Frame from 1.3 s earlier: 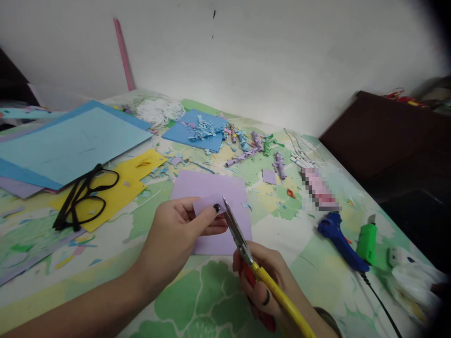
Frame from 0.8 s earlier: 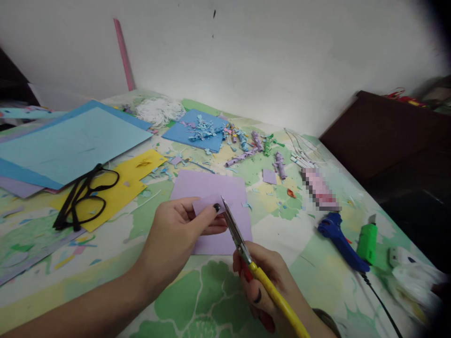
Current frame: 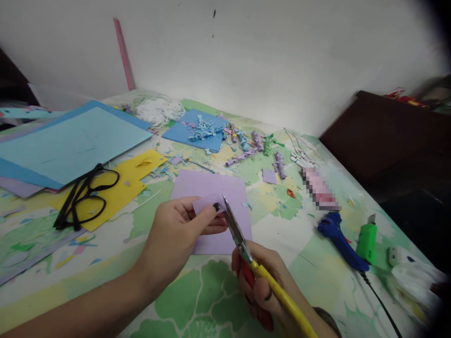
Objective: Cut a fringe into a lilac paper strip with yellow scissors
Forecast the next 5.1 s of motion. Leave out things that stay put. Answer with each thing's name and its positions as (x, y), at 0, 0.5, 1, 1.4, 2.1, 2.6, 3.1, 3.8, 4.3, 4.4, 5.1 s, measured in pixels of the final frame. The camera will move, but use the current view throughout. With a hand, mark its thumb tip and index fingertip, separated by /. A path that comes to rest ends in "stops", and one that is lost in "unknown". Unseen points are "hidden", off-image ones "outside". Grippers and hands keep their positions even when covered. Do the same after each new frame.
yellow-handled scissors: (254, 268) (252, 267) (251, 266) (252, 266) (280, 246) (278, 252) (274, 251) (280, 260) stops
small lilac paper strip: (208, 205) (207, 204) (208, 204) (207, 204) (212, 193) (215, 198) (218, 203) (225, 218) (225, 221) stops
left hand: (226, 204)/(227, 210) (226, 203)/(228, 211) (224, 203)/(227, 212) (223, 202)/(226, 209) (222, 199)/(222, 201) (226, 203)/(230, 207) (231, 210)/(233, 217) (235, 220)/(240, 244) (236, 221)/(242, 241) stops
right hand: (258, 284)/(238, 276) (250, 285)/(234, 277) (243, 284)/(237, 279) (248, 285)/(236, 278) (266, 269)/(267, 248) (276, 269)/(271, 267) (275, 268)/(258, 265) (286, 288)/(261, 270) (287, 292)/(261, 271) (288, 291)/(261, 272) (278, 298)/(263, 273)

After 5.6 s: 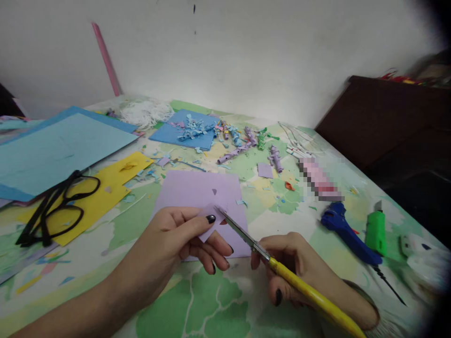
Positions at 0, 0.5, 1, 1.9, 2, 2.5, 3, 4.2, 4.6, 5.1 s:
right hand: (260, 301)/(264, 277) (255, 297)/(265, 277) (258, 303)/(264, 277) (277, 308)/(260, 278) (274, 308)/(260, 279) (255, 302)/(256, 279) (255, 299)/(261, 278) (258, 294)/(256, 277) (251, 294)/(262, 281) (254, 306)/(263, 283)

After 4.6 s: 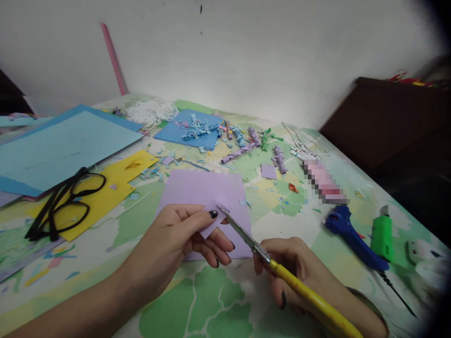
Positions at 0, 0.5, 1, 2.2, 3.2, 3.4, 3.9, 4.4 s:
right hand: (255, 296)/(266, 283) (259, 308)/(267, 286) (256, 301)/(267, 285) (275, 307)/(265, 284) (252, 304)/(272, 285) (252, 301)/(274, 285) (254, 303)/(272, 287) (274, 310)/(262, 281)

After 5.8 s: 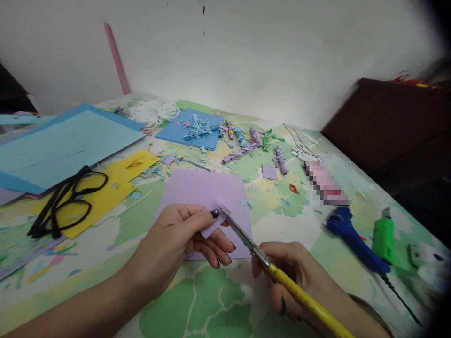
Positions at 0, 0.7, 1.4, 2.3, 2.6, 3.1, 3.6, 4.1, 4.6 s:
right hand: (261, 300)/(268, 286) (266, 309)/(264, 286) (250, 310)/(272, 287) (261, 307)/(260, 284) (260, 306)/(267, 287) (250, 304)/(268, 286) (257, 307)/(264, 285) (250, 313)/(269, 284) (282, 308)/(257, 284)

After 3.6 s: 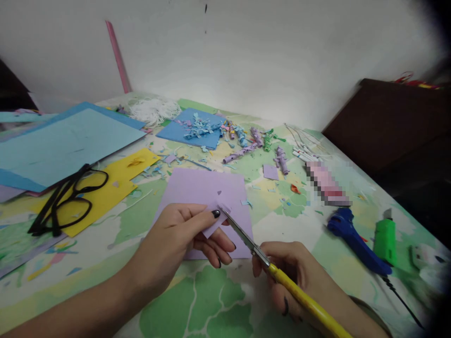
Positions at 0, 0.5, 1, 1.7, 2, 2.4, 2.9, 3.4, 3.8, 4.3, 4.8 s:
right hand: (259, 308)/(266, 286) (252, 314)/(270, 285) (284, 310)/(258, 284) (267, 302)/(262, 283) (262, 310)/(264, 284) (258, 305)/(267, 285) (252, 304)/(272, 285) (247, 309)/(269, 287) (270, 317)/(260, 287) (266, 297)/(260, 289) (262, 306)/(267, 289)

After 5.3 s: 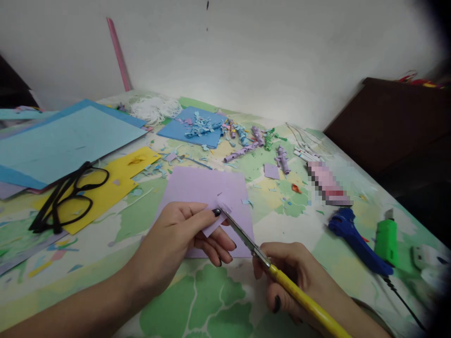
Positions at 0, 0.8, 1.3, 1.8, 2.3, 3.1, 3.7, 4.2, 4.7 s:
left hand: (227, 215)/(230, 239) (228, 217)/(231, 240) (230, 216)/(234, 244) (229, 216)/(235, 242) (229, 215)/(233, 242) (229, 216)/(232, 240) (230, 215)/(234, 240) (229, 215)/(233, 241) (224, 210)/(229, 224)
right hand: (257, 306)/(269, 288) (250, 309)/(271, 289) (262, 303)/(269, 289) (256, 302)/(274, 290) (281, 314)/(260, 276) (264, 313)/(269, 293) (261, 303)/(269, 292) (254, 306)/(269, 292) (267, 295)/(270, 287)

